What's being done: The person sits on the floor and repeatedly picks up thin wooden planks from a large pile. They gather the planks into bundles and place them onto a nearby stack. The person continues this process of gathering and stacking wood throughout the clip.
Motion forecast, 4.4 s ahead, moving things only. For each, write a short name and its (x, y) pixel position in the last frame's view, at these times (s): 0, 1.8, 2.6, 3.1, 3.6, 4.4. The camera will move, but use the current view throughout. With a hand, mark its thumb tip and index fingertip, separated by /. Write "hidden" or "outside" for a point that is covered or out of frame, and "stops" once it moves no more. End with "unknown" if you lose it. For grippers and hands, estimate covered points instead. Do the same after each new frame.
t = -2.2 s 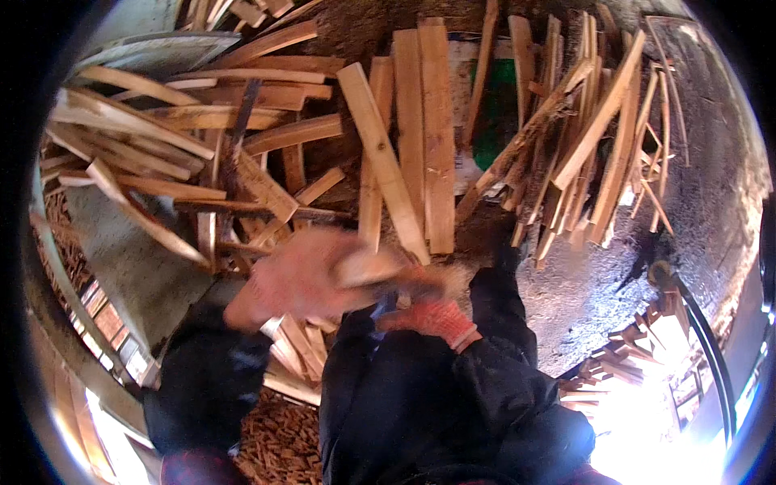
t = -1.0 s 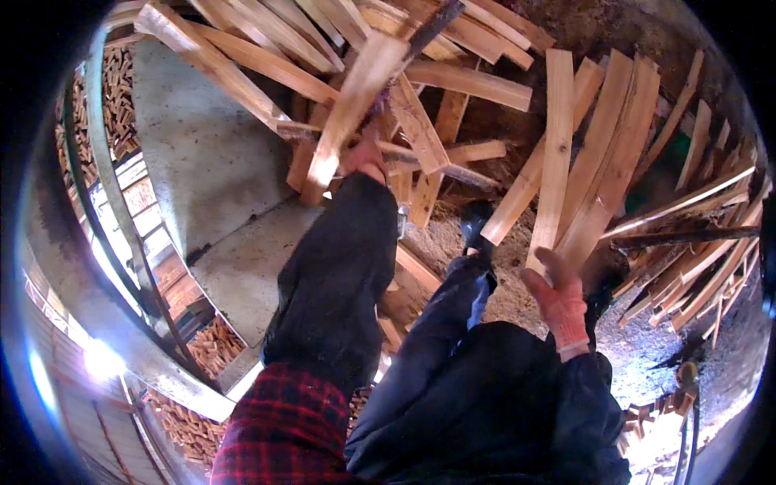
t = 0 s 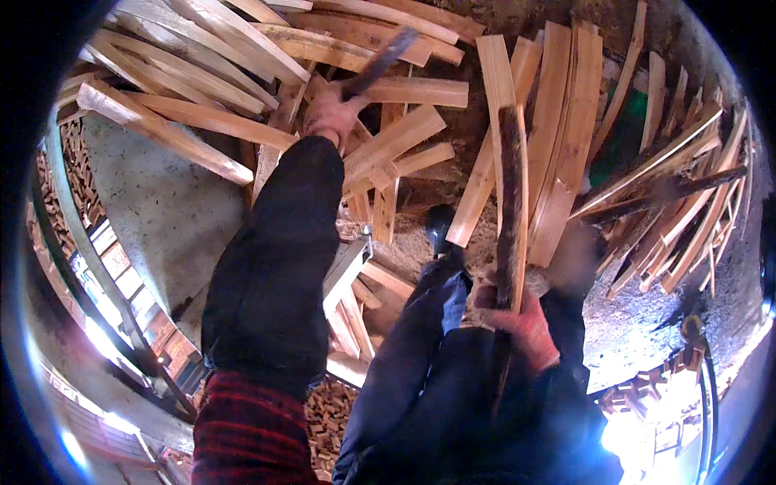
light wooden planks: (388, 145) (366, 205) (526, 311) (546, 132) stops
long bark-edged slat: hidden hidden (399, 102) (399, 102) (443, 138) (655, 187)
left hand: (370, 95)/(344, 88) (351, 218)/(371, 209) (512, 367)/(503, 333) (504, 189)/(471, 170) (414, 133)/(422, 128) (434, 187)/(404, 141)
right hand: (486, 316)/(491, 280) (542, 130)/(516, 139) (529, 348)/(526, 325) (530, 275)/(542, 258) (548, 241)/(555, 221) (635, 258)/(642, 242)

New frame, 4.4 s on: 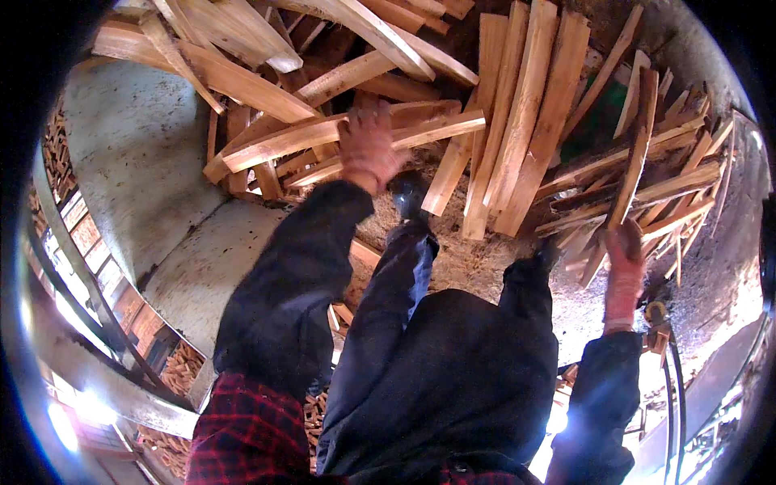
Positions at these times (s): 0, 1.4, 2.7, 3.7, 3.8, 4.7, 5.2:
long bark-edged slat: (630, 170) (606, 157) stops
narrow tan planks: (352, 139) (502, 94) (502, 94) hidden hidden hidden hidden
pair of pale planks: (376, 30) (376, 30) (453, 4) (508, 126) (499, 118) (487, 210) (474, 234)
large bundle of planks: (519, 121) (519, 121) (519, 121) (515, 137) (509, 129) (511, 225) (496, 232)
left hand: (408, 148)/(381, 101) (309, 68)/(336, 60) (378, 6)/outside (509, 115)/(485, 96) (493, 110)/(475, 99) (468, 202)/(486, 211) (463, 211)/(490, 218)
right hand: (606, 233)/(613, 220) (496, 155)/(509, 149) (520, 201)/(551, 175) (560, 141)/(563, 118) (552, 139)/(551, 121) (589, 239)/(541, 216) (550, 226)/(513, 225)

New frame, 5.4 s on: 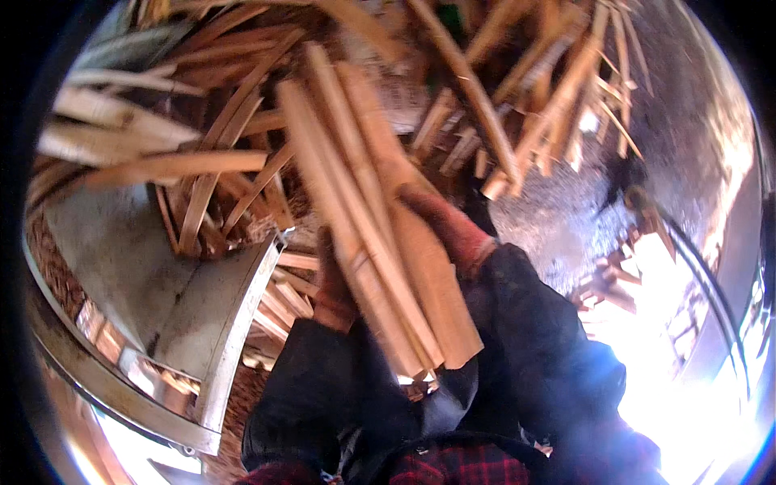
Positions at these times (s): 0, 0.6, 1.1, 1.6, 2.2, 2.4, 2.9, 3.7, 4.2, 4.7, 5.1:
large bundle of planks: (376, 218) (523, 253) (627, 351) (590, 373) (588, 337) (588, 337) hidden hidden hidden hidden hidden
flat tan plank: hidden hidden hidden hidden (394, 163) (394, 163) (394, 163) (368, 138) (380, 151) (380, 151) (357, 105)
long tan plank: (364, 30) (364, 30) (364, 30) (364, 30) (364, 30) (364, 30) (364, 30) (364, 30) (316, 8) (357, 29) (357, 29)
left hand: (323, 227)/(358, 210) (267, 280)/(296, 246) (588, 383)/(581, 357) (601, 406)/(605, 371) (546, 359)/(551, 336) (519, 350)/(514, 328) (432, 343)/(426, 316) (362, 93)/(345, 84) (372, 21)/(359, 15) (291, 118)/(271, 107) (295, 87)/(271, 69)
right hand: (405, 194)/(386, 209) (614, 453)/(620, 342) (601, 421)/(607, 382) (571, 391)/(572, 376) (562, 348)/(562, 338) (562, 342)/(560, 334) (495, 279)/(497, 260) (422, 95)/(428, 78) (434, 125)/(442, 110) (376, 164)/(384, 116) (362, 120)/(373, 82)

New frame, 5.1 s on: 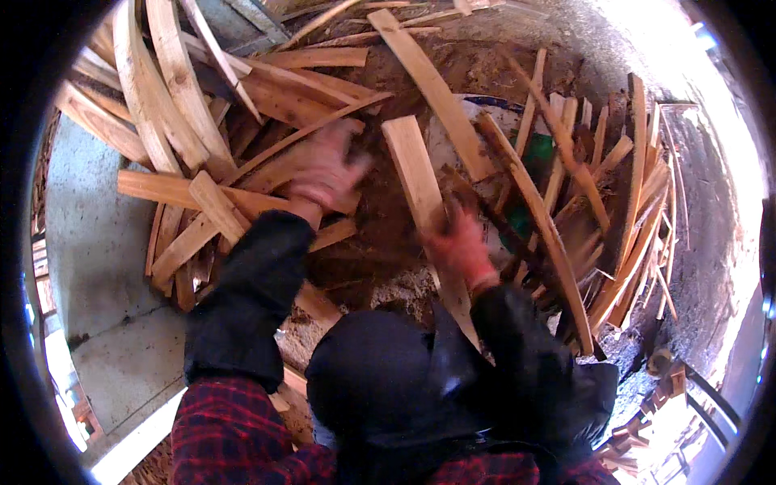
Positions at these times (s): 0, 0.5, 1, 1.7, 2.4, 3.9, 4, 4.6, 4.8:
flat tan plank: (427, 212) (411, 205) (411, 205) (411, 205) (411, 205) hidden hidden hidden hidden
long tan plank: (433, 95) (424, 98) (444, 196) (451, 168) stops
thick tan plank: (242, 230) (242, 230) (242, 230) (242, 230) (304, 211) (443, 172) (445, 167) (425, 134) (425, 134)
reddish flat plank: (218, 196) (218, 196) (218, 196) (283, 188) (269, 188) (416, 186) (416, 175) (376, 178) (376, 178)
light tan plank: (236, 200) (236, 200) (236, 200) (236, 200) (236, 200) (236, 200) (236, 200) (244, 202) (279, 186)
left hand: (363, 160)/(346, 126) (383, 185)/(368, 154) (412, 100)/(418, 75) (346, 183)/(353, 189) (327, 243)/(296, 238) (426, 217)/(421, 196) (432, 208)/(429, 187) (261, 214)/(247, 177) (292, 205)/(273, 185)
right hand: (419, 235)/(446, 195) (462, 189)/(481, 178) (400, 220)/(424, 164) (547, 208)/(572, 176) (432, 251)/(465, 215) (431, 244)/(441, 213) (433, 237)/(445, 203) (432, 241)/(461, 208) (437, 239)/(465, 208)

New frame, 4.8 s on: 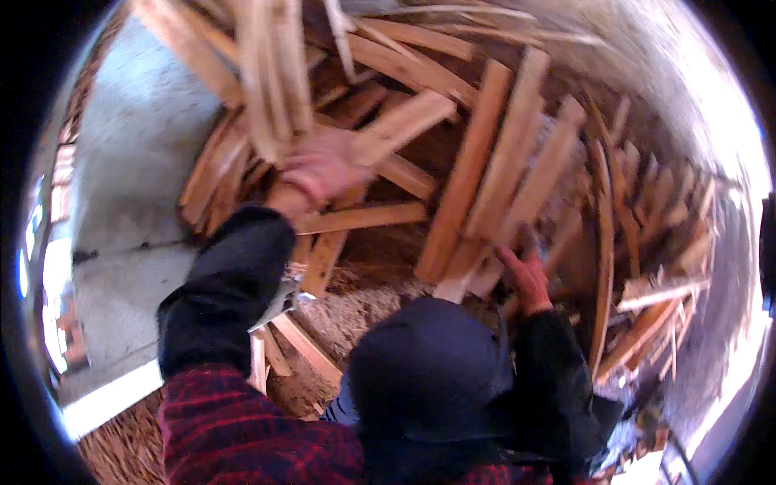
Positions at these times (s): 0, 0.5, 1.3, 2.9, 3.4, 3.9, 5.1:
light tan plank: (352, 152) (449, 170) (449, 170) hidden hidden hidden hidden
long pale planks: (273, 73) (273, 73) (246, 31) (502, 158) (489, 159) stops
bunch of rough slats: hidden hidden hidden (450, 55) (461, 77) (489, 127) (559, 115)
left hand: (366, 174)/(349, 149) (337, 93)/(269, 70) (279, 104)/(254, 88) (382, 60)/(391, 60) (429, 114)/(417, 90) (472, 180)/(466, 155) (267, 67)/(256, 65)
right hand: (499, 247)/(527, 224) (498, 252)/(521, 227) (497, 253)/(523, 225) (463, 224)/(500, 206) (483, 228)/(507, 195) (528, 181)/(509, 177) (516, 201)/(518, 173)

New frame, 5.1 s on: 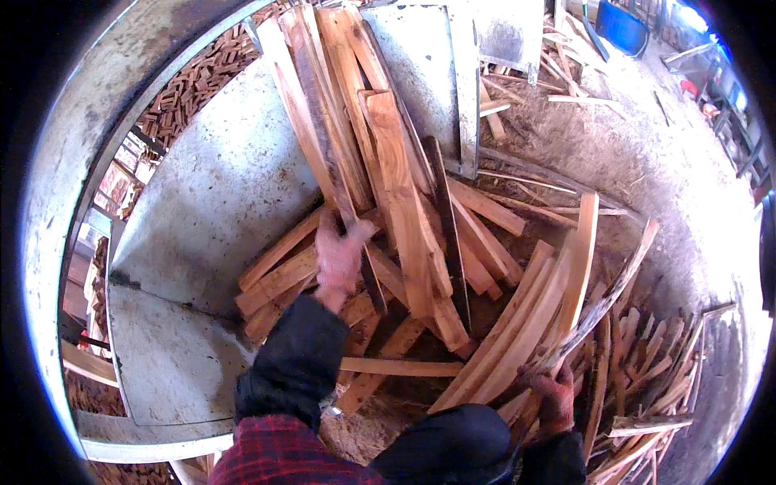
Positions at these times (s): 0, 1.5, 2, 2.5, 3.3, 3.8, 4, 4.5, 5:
bunch of rough slats: (580, 309) (591, 317) (599, 326) (625, 364) (620, 357) (653, 456) (652, 444) (636, 419) (624, 423)
thin dark-faced slat: (449, 230) (449, 230) (449, 230) (464, 233) (706, 374) hidden (675, 400) hidden hidden
narrow wooden slat: (398, 367) (398, 367) (398, 367) (398, 367) (398, 367) (398, 367) (398, 367) (398, 367) (382, 364)
left hand: (373, 223)/(358, 210) (444, 128)/(441, 126) (497, 220)/(472, 213) (466, 199)/(457, 195) (667, 349)/(683, 336) (720, 368)/(714, 364) (639, 413)/(629, 399) (602, 452)/(612, 423) (457, 377)/(442, 362)
right hand: (538, 374)/(541, 350) (552, 391)/(559, 355) (574, 384)/(560, 353) (585, 425)/(583, 402) (591, 439)/(619, 362) (664, 467)/(668, 442) (660, 452)/(662, 445) (652, 414)/(659, 401) (645, 398)/(654, 380)

